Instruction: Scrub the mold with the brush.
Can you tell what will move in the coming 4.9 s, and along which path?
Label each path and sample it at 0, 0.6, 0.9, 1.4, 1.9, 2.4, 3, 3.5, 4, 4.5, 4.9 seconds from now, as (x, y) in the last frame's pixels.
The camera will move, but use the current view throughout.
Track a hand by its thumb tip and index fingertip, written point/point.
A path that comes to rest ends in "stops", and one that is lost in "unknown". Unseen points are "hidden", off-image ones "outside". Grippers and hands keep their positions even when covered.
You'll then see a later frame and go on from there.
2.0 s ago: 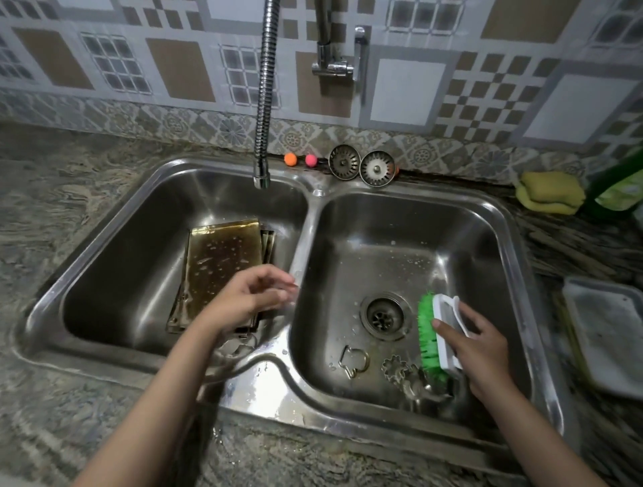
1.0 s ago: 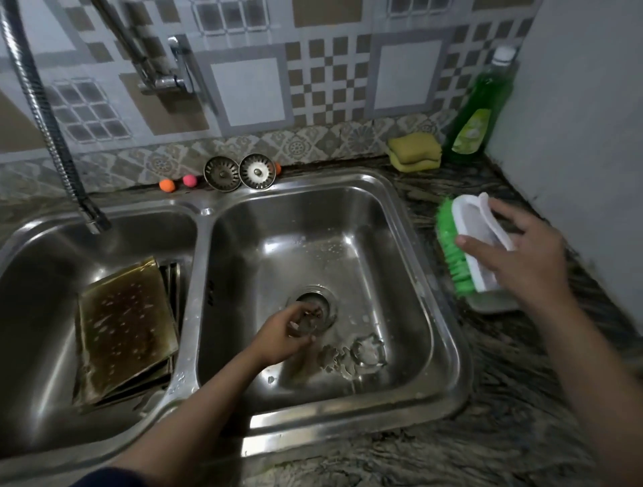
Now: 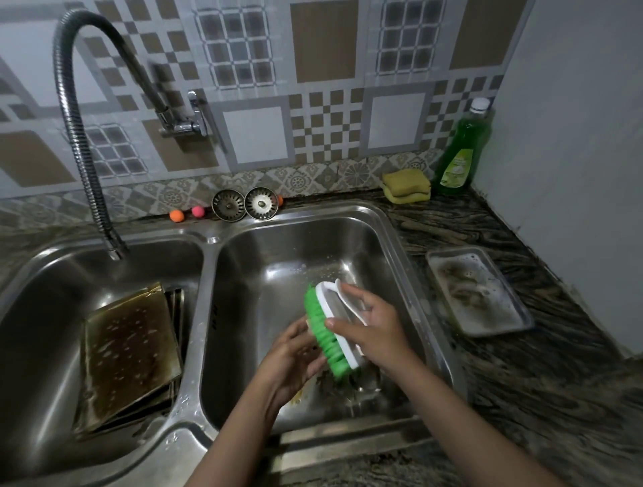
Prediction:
green and white scrub brush: (335, 327) (335, 335) (328, 333) (313, 340) (315, 342) (337, 342) (333, 354) (365, 335) (467, 269) (475, 284) (358, 323)
thin metal cookie cutter mold: (312, 346) (306, 349) (296, 344) (293, 347) (296, 352) (152, 367) (135, 396) hidden hidden hidden hidden
flower-shaped metal mold: (329, 383) (329, 383) (329, 383) (329, 383) (329, 383) (329, 383) (329, 383) (333, 372) (336, 359) (331, 331) (333, 333)
left hand: (323, 333)/(327, 316) (313, 351)/(312, 327) (311, 356)/(298, 326) (298, 337)/(297, 322) (302, 342)/(302, 327) (165, 370)/(163, 341) (154, 388)/(157, 370) (327, 390)/(337, 353) (342, 365)/(343, 345) (344, 333)/(344, 322) (338, 331)/(339, 319)
right hand: (326, 326)/(336, 286) (323, 329)/(338, 294) (320, 327)/(333, 293) (306, 337)/(318, 298) (307, 341)/(319, 302) (329, 345)/(337, 301) (328, 359)/(333, 311) (357, 335)/(370, 291) (451, 263)/(475, 224) (457, 280)/(476, 251) (353, 319)/(363, 277)

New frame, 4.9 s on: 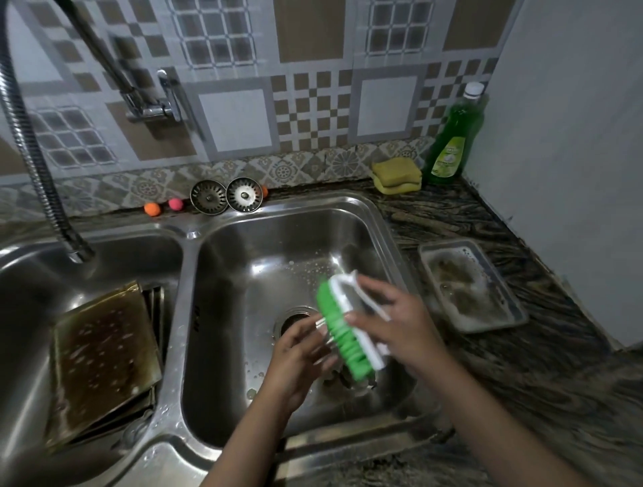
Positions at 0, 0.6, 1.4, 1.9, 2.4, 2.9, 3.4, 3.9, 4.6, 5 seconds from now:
green and white scrub brush: (350, 325) (311, 342) (321, 343) (317, 345) (313, 345) (335, 341) (363, 348) (375, 335) (461, 272) (460, 279)
flower-shaped metal mold: (323, 333) (308, 340) (288, 348) (283, 351) (286, 355) (179, 371) (104, 410) hidden hidden hidden
large scalloped metal mold: (356, 380) (356, 380) (356, 380) (356, 380) (356, 380) (356, 380) (356, 380) (356, 380) (362, 347) (359, 333)
left hand: (328, 332)/(330, 319) (305, 345)/(312, 332) (303, 356)/(282, 330) (286, 350)/(283, 334) (291, 353)/(292, 336) (177, 371)/(181, 344) (126, 386)/(110, 386) (333, 378)/(332, 346) (370, 356)/(371, 326) (370, 330)/(371, 315)
right hand: (345, 321)/(355, 276) (304, 339)/(314, 297) (322, 323)/(320, 308) (311, 336)/(322, 304) (306, 341)/(319, 302) (325, 338)/(341, 294) (353, 345)/(368, 304) (364, 332)/(381, 294) (454, 266)/(478, 226) (444, 276)/(465, 244)

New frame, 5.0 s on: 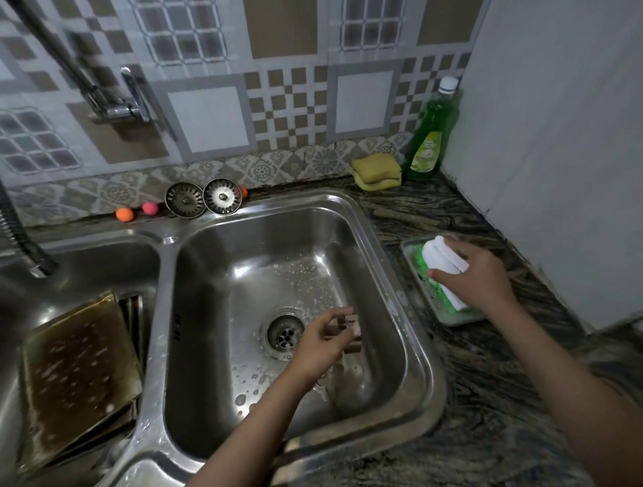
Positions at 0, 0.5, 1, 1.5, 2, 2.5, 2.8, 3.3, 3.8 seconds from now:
green and white scrub brush: (442, 273) (367, 303) (314, 323) (334, 310) (324, 344) (305, 343) (322, 325) (323, 315) (318, 343)
large scalloped metal mold: (345, 332) (339, 330) (296, 348) (297, 348) (291, 338) (283, 350) (292, 350) (255, 347) (87, 449)
left hand: (356, 329)/(356, 314) (333, 315)/(342, 305) (294, 328)/(304, 318) (299, 333)/(299, 327) (305, 346)/(284, 321) (285, 331)/(283, 315) (292, 336)/(291, 323) (253, 340)/(252, 316) (109, 444)/(95, 423)
right hand: (426, 271)/(445, 239) (359, 298)/(369, 254) (305, 317)/(319, 283) (322, 305)/(339, 272) (322, 319)/(309, 323) (301, 330)/(309, 297) (313, 314)/(326, 286) (314, 311)/(330, 281) (308, 341)/(317, 307)

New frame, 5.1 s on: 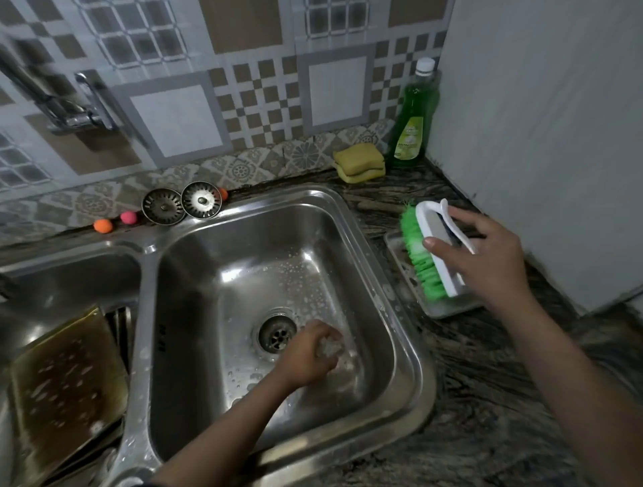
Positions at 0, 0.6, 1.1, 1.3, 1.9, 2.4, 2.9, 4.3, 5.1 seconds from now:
green and white scrub brush: (434, 250) (429, 257) (298, 330) (303, 324) (306, 333) (305, 350) (295, 352) (294, 343) (270, 411)
small metal cookie cutter mold: (330, 346) (309, 322) (290, 345) (283, 350) (276, 354) (270, 346) (270, 352) (225, 370) hidden
left hand: (333, 356)/(340, 338) (314, 321)/(315, 307) (302, 332)/(308, 318) (287, 345)/(295, 337) (278, 356)/(283, 337) (283, 362)/(262, 327) (290, 369)/(268, 330) (231, 369)/(229, 339) (123, 415)/(110, 388)
right hand: (423, 240)/(441, 206) (412, 253)/(429, 220) (296, 319)/(308, 279) (297, 318)/(309, 281) (301, 326)/(314, 288) (309, 323)/(308, 309) (299, 329)/(304, 300) (292, 332)/(301, 296) (280, 374)/(285, 334)

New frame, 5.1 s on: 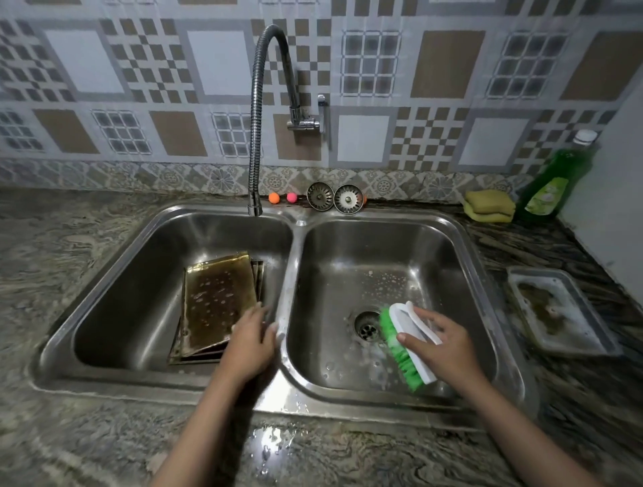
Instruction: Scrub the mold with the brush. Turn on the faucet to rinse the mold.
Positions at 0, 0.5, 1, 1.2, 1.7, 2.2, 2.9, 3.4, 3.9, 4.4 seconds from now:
green and white scrub brush: (408, 345) (548, 403) (613, 431) (613, 437) (586, 430) hidden hidden hidden hidden hidden
chrome faucet lever handle: (321, 113) (321, 113) (321, 113) (321, 113) (321, 113) (317, 111) (317, 128) (311, 124) stops
left hand: (275, 323)/(268, 303) (301, 342)/(286, 307) (300, 353)/(291, 336) (294, 345)/(284, 316) (238, 241)/(237, 225) (256, 186)/(247, 174) (243, 186)/(236, 175) (226, 279)/(227, 276) (219, 323)/(222, 323) (230, 291)/(237, 291)
right hand: (397, 339)/(410, 309) (516, 372)/(538, 343) (569, 404)/(596, 363) (551, 390)/(595, 358) (323, 227)/(339, 205) (309, 111)/(316, 101) (302, 139)/(307, 134) (252, 285)/(249, 281) (232, 359)/(235, 344) (240, 280)/(250, 271)

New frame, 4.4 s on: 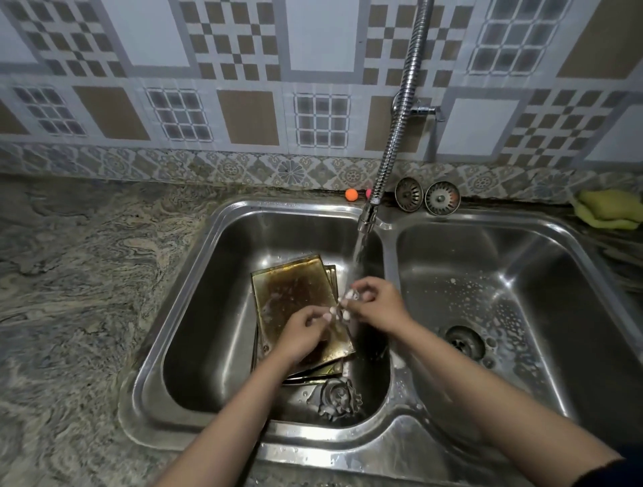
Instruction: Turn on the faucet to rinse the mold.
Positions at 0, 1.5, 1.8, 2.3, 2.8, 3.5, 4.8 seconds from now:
small metal cookie cutter mold: (342, 309) (348, 285) (359, 283) (354, 279) (338, 284) (362, 279) (436, 407)
left hand: (328, 313)/(332, 311) (336, 286)/(337, 276) (347, 278)/(350, 271) (341, 271)/(345, 265) (321, 273)/(324, 266) (351, 267)/(356, 259) (345, 391)/(353, 390)
right hand: (341, 302)/(349, 290) (356, 286)/(356, 274) (367, 280)/(367, 270) (365, 276)/(365, 268) (345, 278)/(345, 271) (375, 273)/(374, 264) (439, 396)/(438, 396)

